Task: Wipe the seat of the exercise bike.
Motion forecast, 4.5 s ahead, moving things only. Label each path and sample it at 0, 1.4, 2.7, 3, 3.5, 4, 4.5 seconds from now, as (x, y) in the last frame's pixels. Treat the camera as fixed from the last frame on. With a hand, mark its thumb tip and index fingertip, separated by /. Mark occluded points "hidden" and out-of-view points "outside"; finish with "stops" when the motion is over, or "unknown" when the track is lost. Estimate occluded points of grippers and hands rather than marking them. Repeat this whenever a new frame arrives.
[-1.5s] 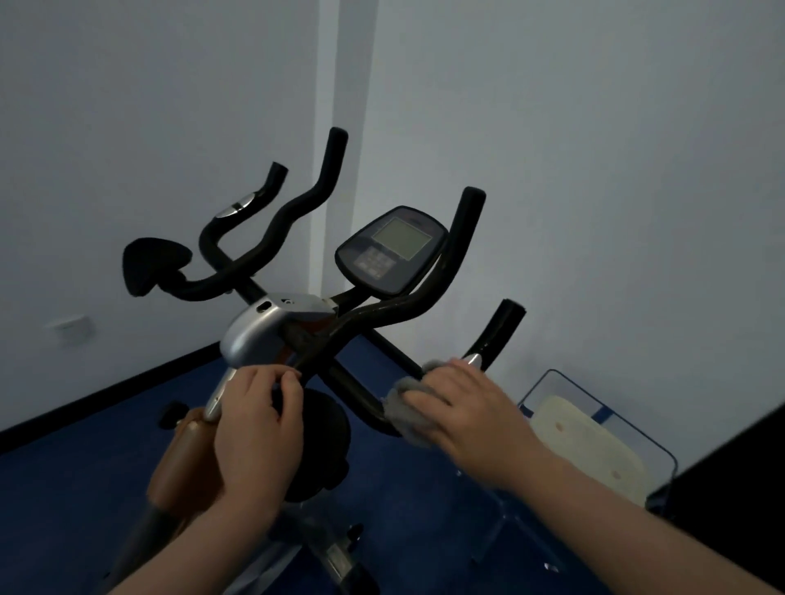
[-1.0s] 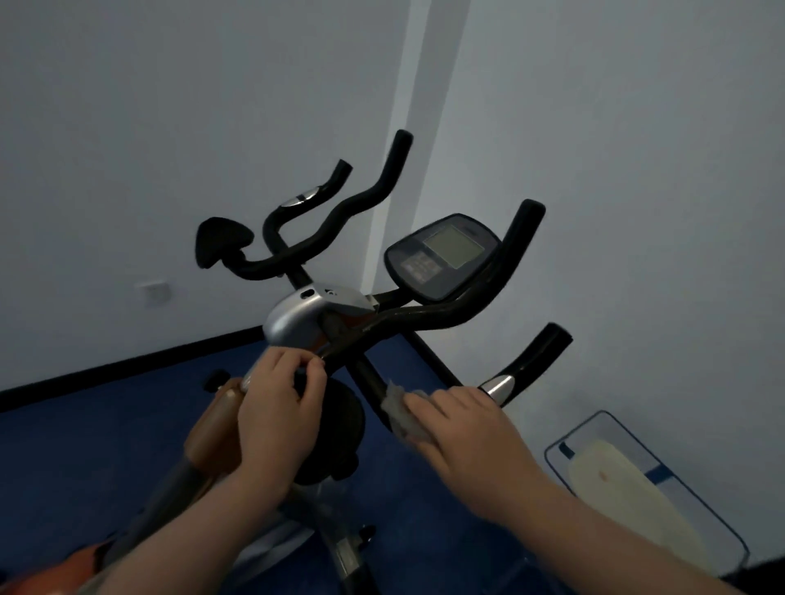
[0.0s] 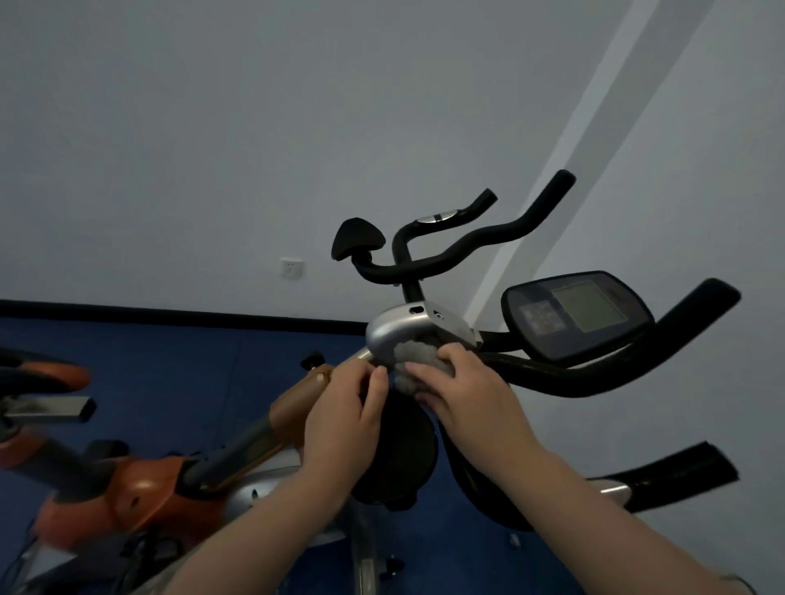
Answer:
gray cleaning cloth: (417, 366) (412, 367) (512, 355) (484, 348) (522, 357) (603, 362) (633, 323)
left hand: (380, 372)/(385, 392) (416, 411)/(401, 357) (452, 368)/(456, 356) (454, 371)/(465, 352) (456, 377)/(475, 349) (459, 386)/(478, 354) (550, 365)/(571, 342)
right hand: (416, 395)/(407, 363) (404, 384)/(390, 376) (505, 375)/(500, 352) (478, 354)/(476, 336) (521, 361)/(524, 344) (615, 353)/(628, 356) (633, 330)/(638, 315)

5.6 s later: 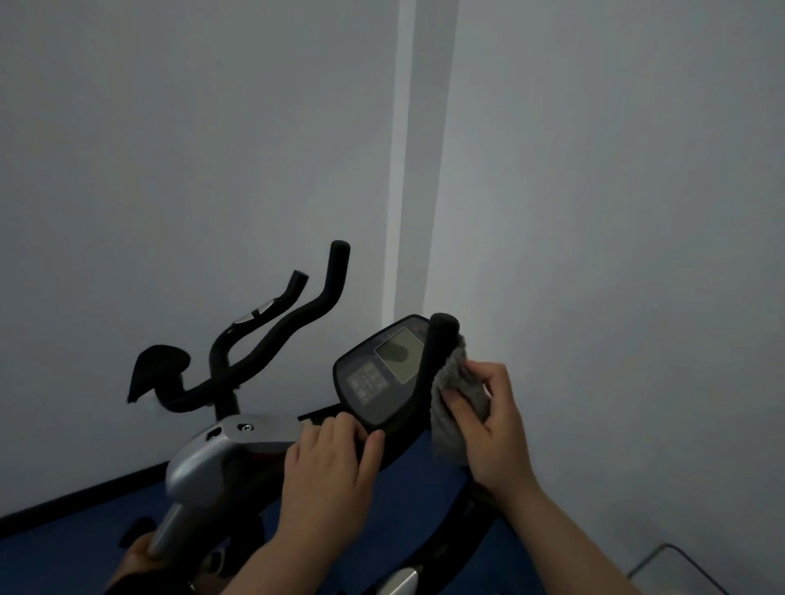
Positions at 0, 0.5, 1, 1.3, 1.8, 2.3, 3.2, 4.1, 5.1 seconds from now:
gray cleaning cloth: (455, 399) (460, 395) (457, 357) (455, 360) (447, 334) (416, 346) (390, 463) (368, 473) (276, 460)
left hand: (375, 431)/(364, 449) (376, 431)/(364, 452) (374, 432)/(361, 451) (376, 434)/(362, 452) (375, 438)/(366, 441) (348, 458)/(371, 422) (276, 489)/(287, 428) (193, 541)/(224, 500) (121, 561)/(181, 539)
right hand: (448, 386)/(457, 368) (450, 371)/(461, 374) (458, 341)/(464, 330) (453, 363)/(455, 354) (435, 340)/(432, 323) (403, 359)/(403, 340) (387, 402)/(391, 400) (366, 416)/(373, 405) (271, 451)/(272, 449)

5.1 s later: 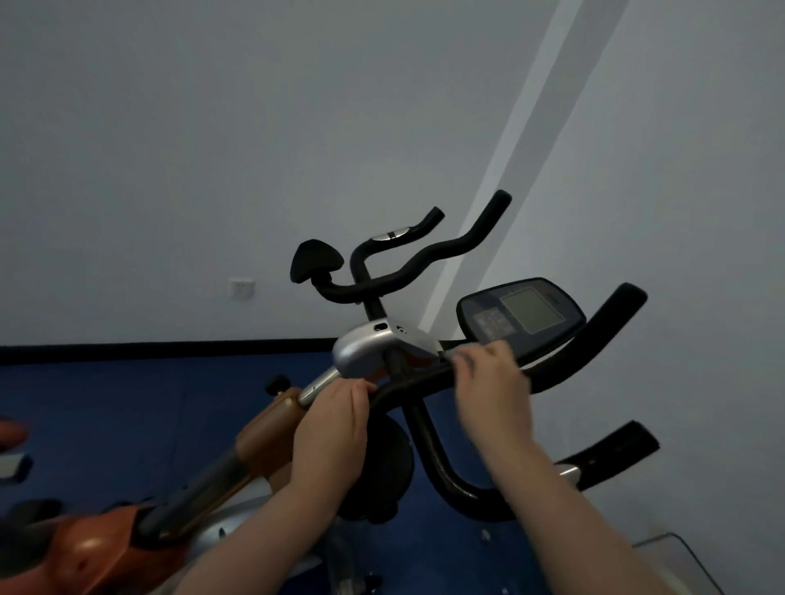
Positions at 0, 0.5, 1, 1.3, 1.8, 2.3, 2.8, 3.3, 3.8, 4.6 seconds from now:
gray cleaning cloth: (454, 359) (438, 360) (488, 358) (552, 330) (628, 283) (613, 290) (551, 340) (572, 356) (559, 368) (571, 355)
left hand: (360, 394)/(374, 394) (361, 395)/(376, 399) (414, 358)/(423, 362) (445, 368)/(456, 351) (442, 382)/(459, 342) (444, 382)/(461, 341) (445, 381)/(460, 341) (445, 373)/(459, 340) stops
right hand: (456, 351)/(447, 351) (426, 362)/(423, 359) (477, 363)/(471, 354) (548, 335)/(547, 323) (612, 294)/(614, 284) (607, 325)/(601, 315) (554, 336)/(551, 339) (606, 343)/(622, 329) (601, 352)/(588, 344) (599, 346)/(613, 341)

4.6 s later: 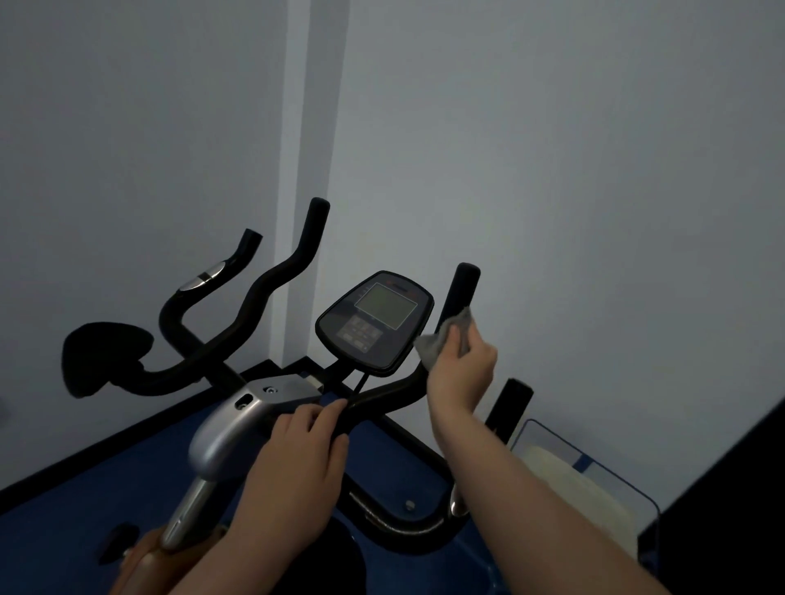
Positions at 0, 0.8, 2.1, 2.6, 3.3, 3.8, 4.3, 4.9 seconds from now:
gray cleaning cloth: (442, 340) (442, 312) (428, 345) (388, 374) (395, 379) (368, 387) (347, 390) (373, 531)
left hand: (346, 422)/(345, 378) (349, 422)/(344, 376) (344, 422)/(342, 379) (340, 419)/(339, 382) (285, 485)/(294, 468) (287, 480)/(296, 468) (273, 498)/(288, 474) (273, 496)/(279, 471)
right hand: (461, 324)/(466, 313) (439, 323)/(433, 317) (422, 351)/(417, 344) (385, 380)/(375, 373) (390, 353)/(379, 339) (375, 368)/(364, 363) (338, 413)/(323, 397) (383, 520)/(354, 533)

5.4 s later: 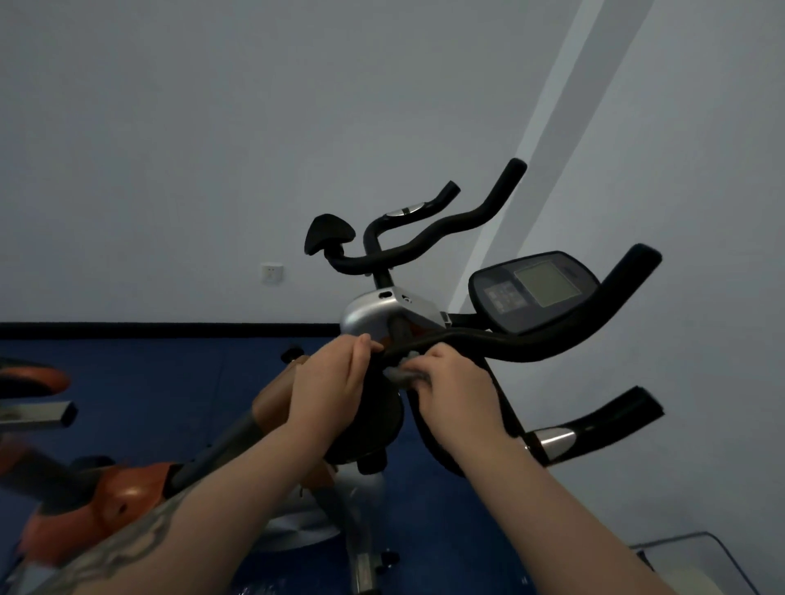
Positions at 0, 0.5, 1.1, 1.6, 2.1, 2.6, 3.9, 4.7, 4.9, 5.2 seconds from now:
gray cleaning cloth: (404, 373) (432, 367) (393, 325) (393, 311) (404, 326) (394, 314) (456, 289) (432, 288) (411, 288) (418, 297)
left hand: (362, 337)/(382, 347) (356, 327)/(374, 335) (377, 330)/(374, 290) (373, 330)/(371, 285) (370, 333)/(372, 290) (371, 332)/(371, 290) (379, 293)/(381, 281) (389, 265)/(402, 276) stops
right hand: (408, 367)/(393, 358) (428, 361)/(410, 347) (387, 325)/(391, 325) (384, 314)/(395, 305) (392, 333)/(399, 322) (387, 318)/(392, 308) (450, 270)/(455, 265) (433, 283)/(435, 281) (416, 293)/(418, 290) (431, 306)/(427, 306)

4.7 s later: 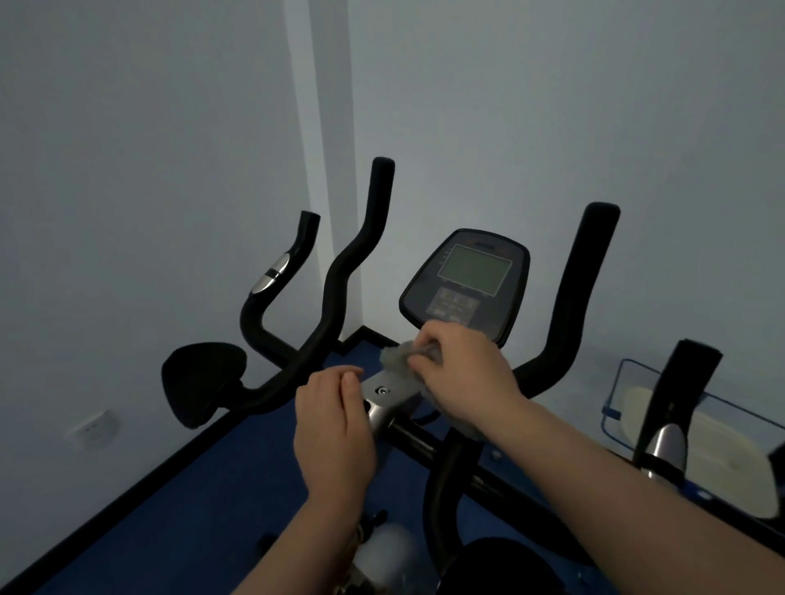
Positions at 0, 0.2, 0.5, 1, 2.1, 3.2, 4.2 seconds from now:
gray cleaning cloth: (410, 363) (370, 372) (385, 376) (462, 262) (437, 321) (483, 305) (446, 317)
left hand: (341, 373)/(363, 373) (334, 379)/(356, 378) (336, 380)/(356, 376) (413, 336)/(419, 331) (409, 346)/(407, 356) stops
right hand: (406, 356)/(406, 353) (385, 375)/(377, 366) (411, 378)/(400, 378) (473, 256)/(463, 252) (449, 348)/(421, 308) (441, 312)/(498, 291) (472, 350)/(430, 313)

